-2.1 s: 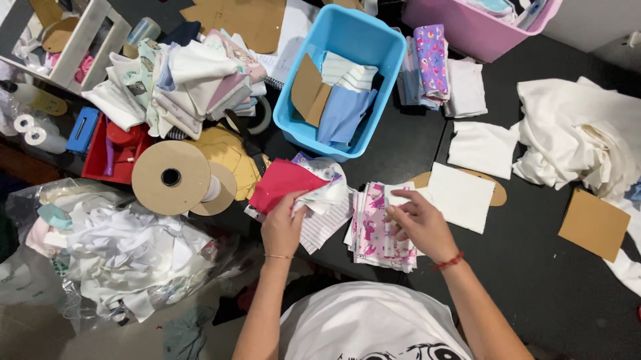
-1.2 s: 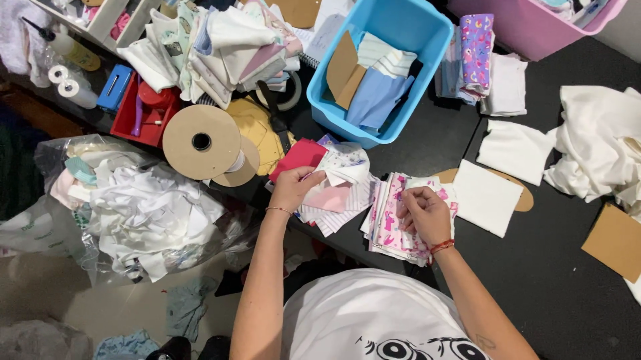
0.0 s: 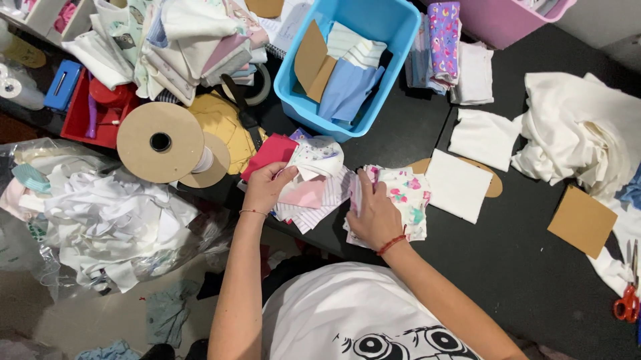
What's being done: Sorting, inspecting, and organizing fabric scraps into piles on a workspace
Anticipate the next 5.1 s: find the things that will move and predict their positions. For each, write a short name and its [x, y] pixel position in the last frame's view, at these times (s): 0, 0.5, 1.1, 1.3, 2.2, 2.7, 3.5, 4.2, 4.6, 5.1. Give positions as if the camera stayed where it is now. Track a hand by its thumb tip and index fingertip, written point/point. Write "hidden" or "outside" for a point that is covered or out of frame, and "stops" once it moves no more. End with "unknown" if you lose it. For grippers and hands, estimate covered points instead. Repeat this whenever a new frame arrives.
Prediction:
left hand: [297, 168]/[295, 168] [296, 167]/[294, 166] [285, 164]/[291, 165] [283, 165]/[290, 163] [288, 177]/[281, 175] [282, 186]/[284, 187] [300, 207]/[298, 169] [297, 181]/[296, 169] [305, 183]/[306, 171] [286, 176]/[281, 172]
right hand: [354, 211]/[361, 171] [394, 207]/[399, 186] stops

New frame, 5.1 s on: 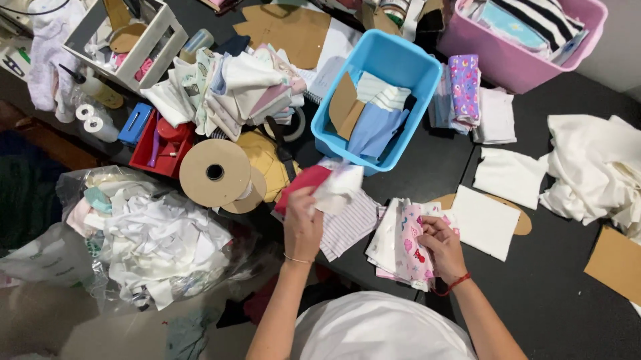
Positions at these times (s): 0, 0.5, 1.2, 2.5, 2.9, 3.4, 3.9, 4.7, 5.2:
left hand: [318, 204]/[314, 200] [342, 239]/[339, 236] [295, 202]/[301, 206] [332, 227]/[336, 207] [330, 226]/[337, 206] [329, 224]/[336, 206] [329, 223]/[336, 206] [328, 222]/[335, 217] [329, 219]/[329, 195]
right hand: [421, 239]/[422, 219] [421, 239]/[422, 220] [421, 239]/[422, 219] [410, 238]/[420, 238] [462, 239]/[465, 229] [440, 226]/[436, 217] [384, 239]/[404, 205] [393, 236]/[387, 226] [392, 237]/[387, 225]

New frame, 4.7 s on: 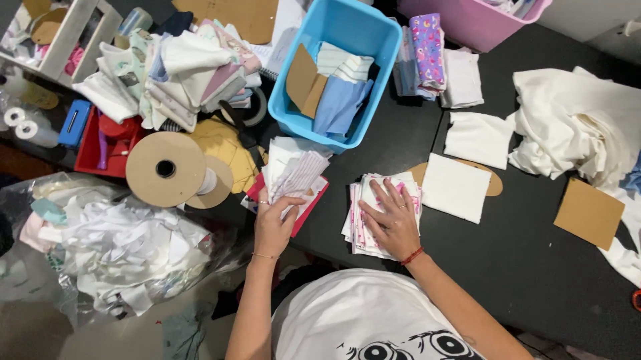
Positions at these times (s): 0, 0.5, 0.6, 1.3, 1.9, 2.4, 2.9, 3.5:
stack of red, white and striped fabric squares: [290, 182] [287, 184] [287, 184] [298, 191] stops
left hand: [297, 208]/[302, 202] [295, 205]/[292, 181] [292, 205]/[278, 176] [292, 204]/[291, 188] [303, 230]/[308, 201] [299, 202]/[299, 204] [300, 205]/[300, 207] [293, 200]/[295, 203]

